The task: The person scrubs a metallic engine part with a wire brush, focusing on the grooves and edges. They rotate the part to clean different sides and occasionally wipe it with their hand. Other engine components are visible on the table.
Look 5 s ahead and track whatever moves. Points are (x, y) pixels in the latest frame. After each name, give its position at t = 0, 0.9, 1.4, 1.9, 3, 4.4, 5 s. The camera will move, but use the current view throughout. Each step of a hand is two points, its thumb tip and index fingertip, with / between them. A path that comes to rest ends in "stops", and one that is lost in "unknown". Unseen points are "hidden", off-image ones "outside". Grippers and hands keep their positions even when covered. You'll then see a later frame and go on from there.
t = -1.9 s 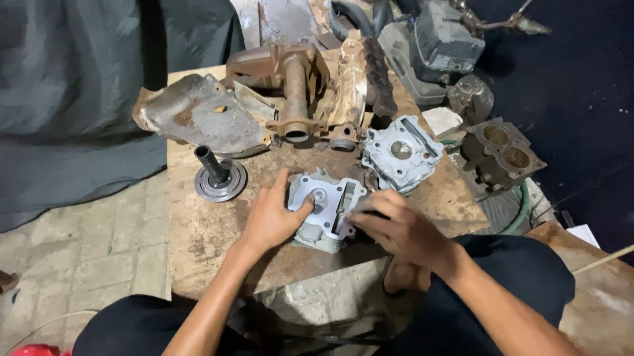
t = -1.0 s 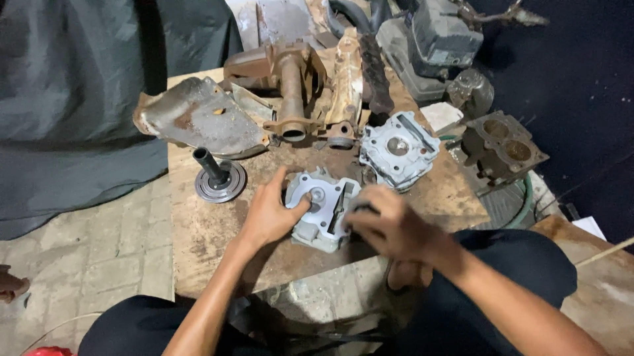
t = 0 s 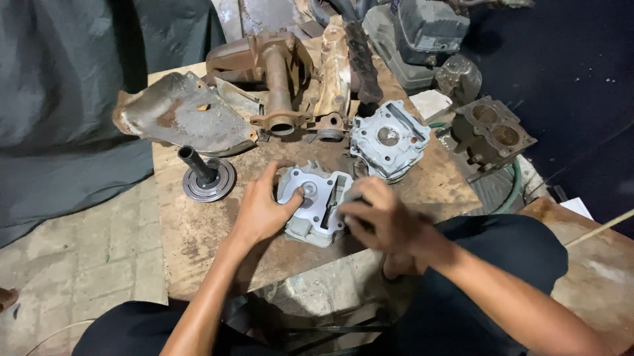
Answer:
silver cylinder head with machined face: (313, 203) (302, 187) (306, 185) (305, 187) (309, 202) stops
small gray abrasive pad: (352, 200) (338, 196) (338, 192) (339, 193) (334, 216) (340, 200) (339, 204)
left hand: (296, 193)/(291, 169) (288, 180)/(280, 155) (291, 182)/(286, 158) (289, 185)/(286, 159) (295, 198)/(291, 172) stops
right hand: (345, 219)/(337, 211) (333, 211)/(326, 210) (340, 206)/(332, 203) (338, 207)/(333, 205) (332, 228)/(329, 228) (336, 217)/(333, 215) (334, 223)/(332, 220)

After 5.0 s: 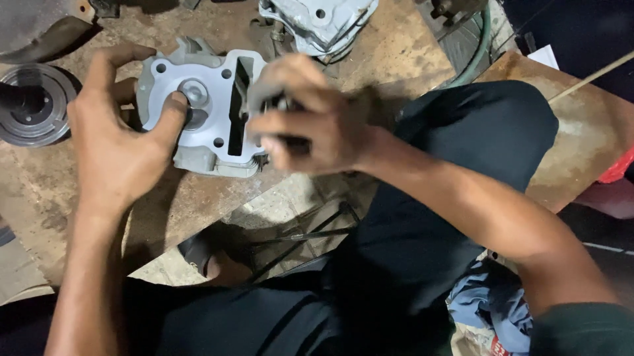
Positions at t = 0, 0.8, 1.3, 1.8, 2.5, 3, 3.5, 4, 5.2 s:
silver cylinder head with machined face: (204, 109) (201, 107) (202, 105) (206, 107) (203, 109) (201, 106) (198, 107) (189, 103) (189, 111)
small gray abrasive pad: (262, 101) (258, 118) (264, 91) (257, 117) (260, 122) (261, 97) (261, 90) (249, 114) (255, 100)
left hand: (168, 106)/(146, 53) (166, 103)/(141, 48) (166, 102)/(142, 45) (171, 102)/(153, 52) (164, 102)/(142, 45) (163, 103)/(141, 46) (161, 103)/(138, 49) (148, 98)/(120, 37) (143, 91)/(117, 33)
right hand: (259, 140)/(254, 135) (257, 143)/(252, 141) (263, 122)/(257, 119) (255, 141)/(251, 143) (259, 143)/(253, 142) (255, 137)/(250, 131) (256, 134)/(253, 123) (254, 148)/(240, 146) (251, 134)/(236, 121)

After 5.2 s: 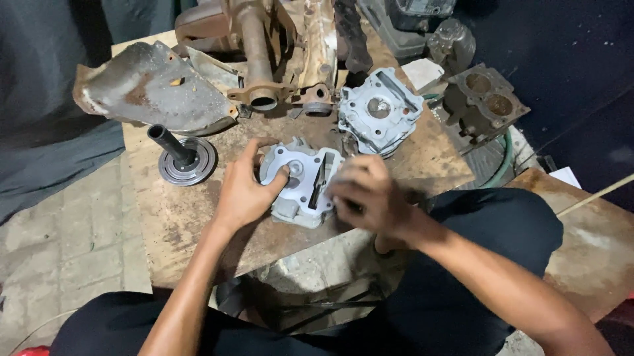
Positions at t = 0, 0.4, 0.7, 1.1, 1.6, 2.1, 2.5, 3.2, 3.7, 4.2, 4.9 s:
small gray abrasive pad: (340, 181) (343, 180) (341, 181) (339, 180) (338, 181) (335, 192) (333, 194) (333, 189) (331, 198) (343, 172) (334, 195)
right hand: (334, 199)/(327, 191) (335, 199)/(331, 196) (333, 201)/(331, 196) (328, 200)/(329, 193) (328, 200)/(330, 195) (330, 206)/(325, 203) (327, 214)/(316, 209) (325, 207)/(323, 202) (321, 218)/(315, 215) (330, 194)/(327, 187) (334, 213)/(319, 203)

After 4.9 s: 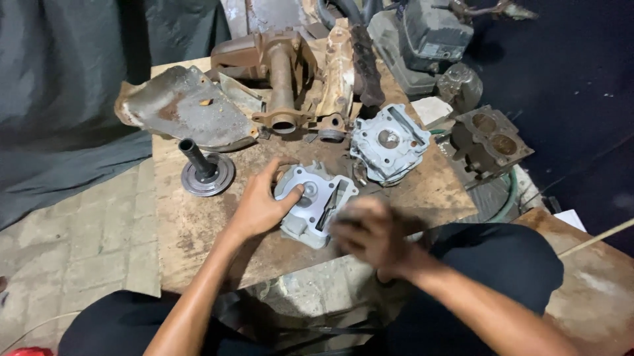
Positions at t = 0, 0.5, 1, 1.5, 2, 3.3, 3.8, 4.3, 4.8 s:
small gray abrasive pad: (346, 217) (358, 192) (349, 212) (362, 197) (349, 202) (361, 191) (348, 218) (348, 214) (343, 214)
right hand: (344, 234)/(330, 223) (343, 213)/(339, 204) (333, 231)/(333, 223) (344, 211)/(343, 205) (335, 222)/(333, 211) (345, 208)/(342, 204) (332, 238)/(330, 231) (333, 235)/(330, 225) (329, 233)/(328, 225)

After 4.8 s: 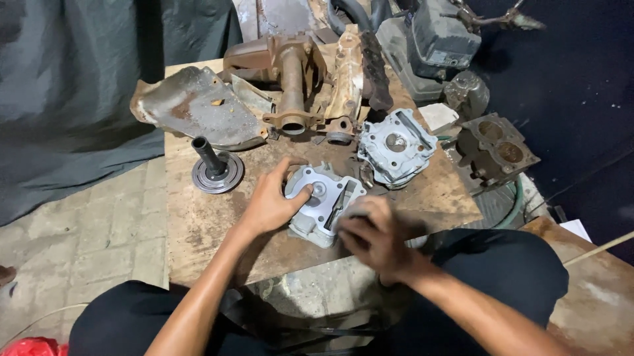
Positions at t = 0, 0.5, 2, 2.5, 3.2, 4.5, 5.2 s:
silver cylinder head with machined face: (323, 204) (328, 207) (323, 217) (320, 201) (327, 205) stops
small gray abrasive pad: (352, 214) (404, 191) (361, 187) (355, 180) (364, 202) (352, 214) (358, 208)
left hand: (309, 188)/(307, 163) (313, 199)/(304, 172) (310, 231)/(282, 199) (299, 198)/(289, 172) (322, 191)/(309, 167) (319, 187)/(312, 167) (325, 183)/(318, 170)
right hand: (338, 232)/(337, 224) (411, 182)/(401, 186) (361, 198)/(356, 185) (351, 186)/(344, 179) (349, 221)/(350, 214) (347, 228)/(342, 221) (348, 224)/(346, 220)

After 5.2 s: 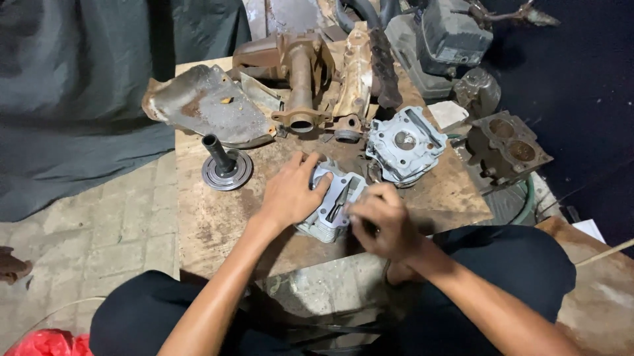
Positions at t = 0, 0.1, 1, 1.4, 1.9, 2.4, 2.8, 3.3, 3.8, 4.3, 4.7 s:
small gray abrasive pad: (361, 202) (352, 220) (348, 213) (341, 211) (354, 205) (349, 215) (361, 202) (349, 221) (356, 203) stops
left hand: (327, 177)/(320, 164) (329, 171)/(320, 163) (337, 166)/(312, 155) (337, 167)/(312, 156) (330, 165)/(316, 160) (329, 169)/(322, 161) (336, 174)/(315, 162) (336, 173)/(314, 164) (337, 173)/(315, 163) (334, 172)/(316, 164) (340, 171)/(311, 156)
right hand: (351, 217)/(349, 214) (345, 234)/(341, 232) (344, 227)/(338, 224) (338, 226)/(335, 225) (350, 217)/(353, 217) (345, 228)/(350, 228) (355, 212)/(352, 209) (345, 233)/(335, 233) (350, 211)/(348, 216) stops

